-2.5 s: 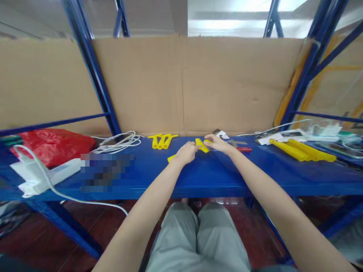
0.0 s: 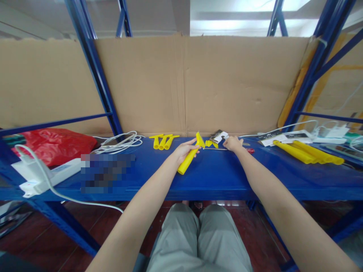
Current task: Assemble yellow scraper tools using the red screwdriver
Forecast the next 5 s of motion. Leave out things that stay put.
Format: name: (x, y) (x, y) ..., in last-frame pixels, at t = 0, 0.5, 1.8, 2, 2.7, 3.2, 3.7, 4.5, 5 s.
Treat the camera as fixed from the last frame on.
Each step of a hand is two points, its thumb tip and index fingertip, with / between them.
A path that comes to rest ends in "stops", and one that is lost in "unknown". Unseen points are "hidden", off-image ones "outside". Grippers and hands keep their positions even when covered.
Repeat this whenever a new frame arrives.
left hand: (199, 148)/(196, 138) (200, 148)/(198, 138) (201, 150)/(202, 142) (202, 150)/(202, 142) (201, 150)/(203, 141) (201, 147)/(201, 137) (193, 145)/(189, 136) stops
right hand: (226, 144)/(223, 145) (223, 145)/(224, 146) (200, 140)/(204, 142) (200, 139)/(204, 142) (201, 140)/(202, 143) (203, 134)/(203, 140) (232, 149)/(234, 148) (228, 152)/(230, 149) (224, 148)/(228, 145)

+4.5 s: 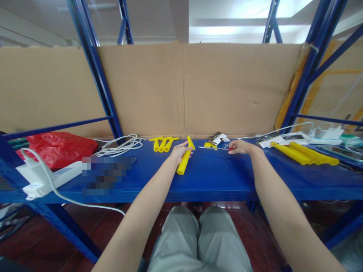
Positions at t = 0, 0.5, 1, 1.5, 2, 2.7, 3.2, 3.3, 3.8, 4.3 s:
red-handled screwdriver: (226, 149) (222, 145) (222, 145) (222, 145) (221, 145) (220, 146) (219, 147) (219, 147) (216, 146) (214, 146)
right hand: (227, 153)/(229, 151) (223, 150)/(226, 146) (223, 150)/(226, 146) (223, 150)/(226, 145) (223, 150)/(226, 145) (222, 151)/(225, 150) (221, 152)/(223, 150) (221, 151)/(223, 150) (219, 150)/(222, 147) (221, 148)/(222, 143)

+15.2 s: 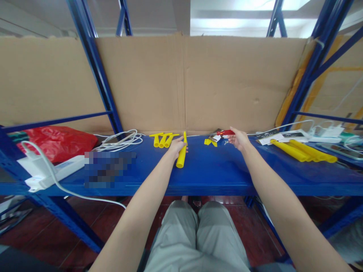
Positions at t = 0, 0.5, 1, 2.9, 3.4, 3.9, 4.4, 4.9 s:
yellow T-shaped scraper: (183, 151) (182, 151) (185, 152) (190, 153) stops
red-handled screwdriver: (216, 134) (219, 135) (223, 137) (237, 148) stops
left hand: (186, 144)/(183, 136) (187, 145)/(185, 139) (191, 150)/(187, 142) (187, 146)/(188, 142) (190, 148)/(193, 145) (191, 147)/(193, 147) (182, 143)/(184, 141) (185, 143)/(186, 143)
right hand: (229, 127)/(229, 131) (236, 125)/(237, 129) (239, 125)/(242, 130) (253, 147)/(250, 147) (254, 143)/(250, 144) unknown

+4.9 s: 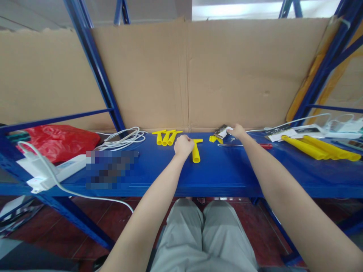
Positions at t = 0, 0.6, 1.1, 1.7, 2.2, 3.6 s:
yellow T-shaped scraper: (196, 150) (196, 150) (196, 150) (196, 150) (196, 150) (185, 133)
black and white card sleeve: (224, 131) (222, 131) (220, 120) (199, 129) (201, 127) (216, 120)
left hand: (189, 140)/(190, 140) (190, 141)/(190, 141) (194, 136)/(196, 138) (193, 133)/(196, 133) (190, 133)/(193, 132) (186, 133)/(189, 135)

